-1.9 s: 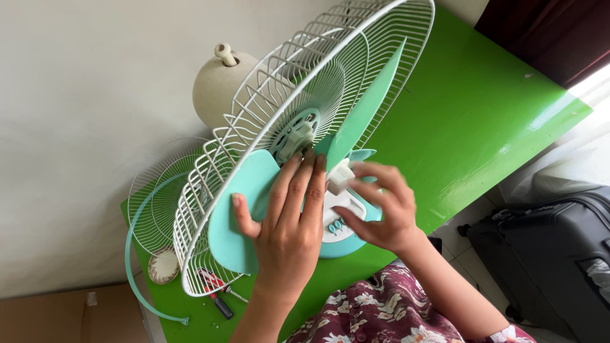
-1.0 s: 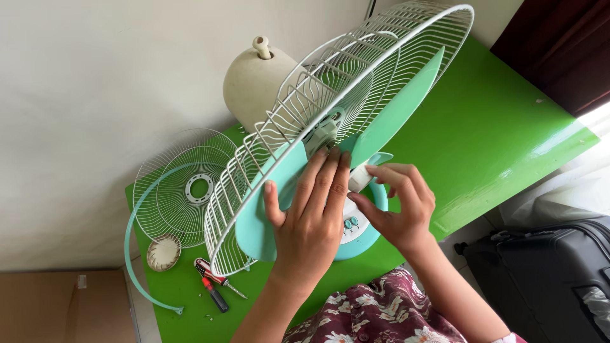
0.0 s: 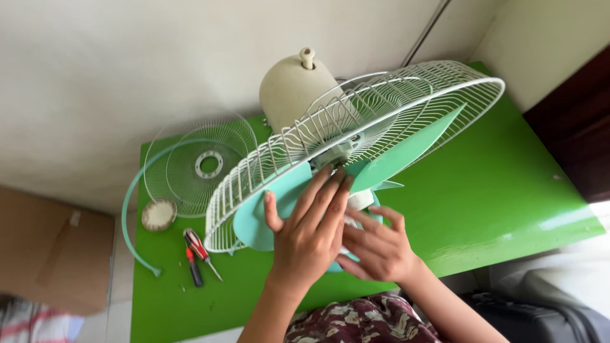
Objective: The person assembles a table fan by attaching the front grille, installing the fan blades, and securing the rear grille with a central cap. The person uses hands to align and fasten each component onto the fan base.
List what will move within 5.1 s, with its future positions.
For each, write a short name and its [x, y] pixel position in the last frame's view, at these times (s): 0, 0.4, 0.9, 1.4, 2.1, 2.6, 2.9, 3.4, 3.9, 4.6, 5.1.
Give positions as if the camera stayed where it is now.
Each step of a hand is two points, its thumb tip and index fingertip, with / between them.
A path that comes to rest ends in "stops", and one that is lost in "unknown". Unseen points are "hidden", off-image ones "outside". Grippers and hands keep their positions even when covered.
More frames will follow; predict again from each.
white blade cap nut: [360, 199] [355, 198] [351, 194] [349, 188] [343, 192] [349, 182] [348, 181] [363, 166] [356, 175] stops
turquoise fan blades: [352, 181] [351, 178] [344, 179] [340, 175] [334, 177] [335, 171] [335, 167] [347, 155] [341, 161] [341, 170] [341, 170]
table fan with white rear grille: [335, 152] [336, 149] [329, 150] [326, 146] [318, 150] [318, 150] [318, 150] [318, 150] [318, 150] [318, 150] [326, 144]
left hand: [341, 201]/[345, 175] [338, 200]/[344, 176] [327, 205]/[335, 175] [325, 205]/[328, 173] [361, 205]/[344, 202] [334, 193]/[362, 205] [364, 184]/[329, 204] [342, 186]/[387, 194] [362, 175]/[337, 192] [232, 225]/[166, 208] [247, 210]/[233, 191]
right hand: [337, 248]/[340, 232] [350, 240]/[353, 210] [348, 237]/[346, 208] [349, 238]/[346, 205] [375, 183]/[384, 167] [377, 174]/[381, 169] [377, 170]/[383, 166] [382, 164]/[391, 162] [382, 162]/[391, 159] [383, 179]/[406, 151] [365, 186]/[401, 146]

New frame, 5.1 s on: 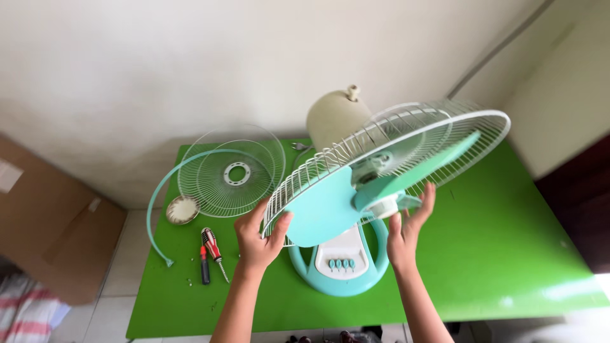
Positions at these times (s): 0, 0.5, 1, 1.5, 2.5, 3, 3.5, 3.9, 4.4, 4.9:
white blade cap nut: [384, 207] [384, 207] [384, 207] [403, 205] [388, 212] [388, 200] [394, 206] [384, 214] [386, 216] [388, 218]
turquoise fan blades: [375, 193] [375, 193] [375, 193] [389, 201] [382, 202] [378, 191] [420, 195] [423, 202] [408, 202] [399, 201]
table fan with white rear grille: [367, 168] [355, 169] [358, 181] [368, 176] [354, 179] [353, 171] [359, 174] [343, 180] [356, 173] [358, 172]
left hand: [287, 212]/[278, 193] [309, 245]/[291, 227] [335, 269]/[311, 258] [323, 264]/[313, 252] [292, 243]/[286, 227] [367, 276]/[355, 250] [408, 215]/[403, 183] [407, 209]/[423, 177] [434, 196]/[419, 178] [384, 221]/[393, 193]
right hand: [393, 213]/[429, 184] [398, 201]/[410, 159] [387, 207]/[401, 183] [384, 214]/[408, 197] [378, 220]/[399, 208] [378, 208]/[396, 196] [387, 210]/[406, 199] [377, 231]/[386, 220] [390, 243]/[408, 223] [385, 229]/[401, 211]

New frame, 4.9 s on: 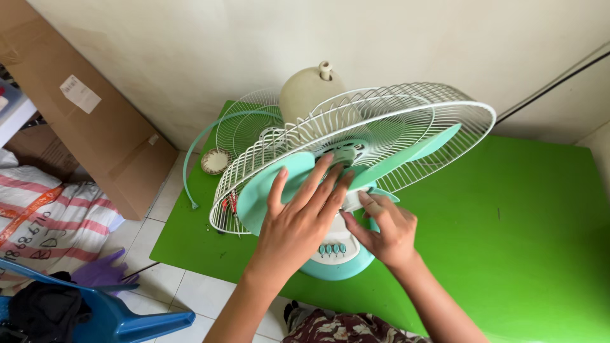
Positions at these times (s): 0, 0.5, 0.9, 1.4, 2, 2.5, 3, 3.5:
white blade cap nut: [353, 201] [359, 198] [362, 200] [361, 192] [374, 197] [373, 196] [369, 189] [364, 191]
turquoise fan blades: [346, 183] [348, 179] [349, 175] [346, 172] [363, 177] [363, 178] [358, 173] [357, 176]
left hand: [331, 201]/[343, 174] [333, 192]/[345, 163] [323, 197]/[340, 164] [323, 195]/[339, 161] [334, 205]/[350, 174] stops
right hand: [348, 211]/[362, 196] [343, 219]/[370, 196] [350, 201]/[370, 193] [352, 208]/[373, 193] [368, 204]/[366, 196] [362, 206]/[387, 188] [373, 197]/[363, 194] [361, 204]/[380, 184]

